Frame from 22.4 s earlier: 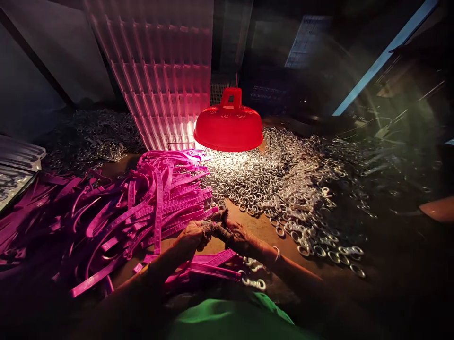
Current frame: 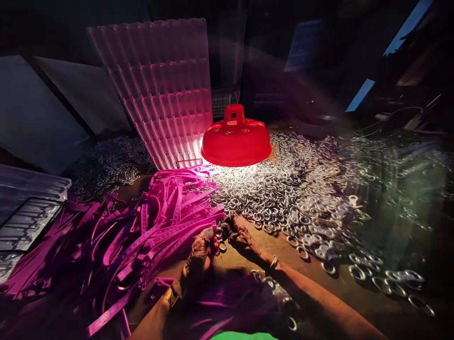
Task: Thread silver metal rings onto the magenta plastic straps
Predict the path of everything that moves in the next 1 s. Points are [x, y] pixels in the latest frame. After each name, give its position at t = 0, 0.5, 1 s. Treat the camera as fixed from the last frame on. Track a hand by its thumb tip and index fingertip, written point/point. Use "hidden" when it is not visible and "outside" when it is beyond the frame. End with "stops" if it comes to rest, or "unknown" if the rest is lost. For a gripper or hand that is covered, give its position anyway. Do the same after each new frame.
right hand: [223, 227]/[220, 225] [227, 241]/[220, 231] unknown

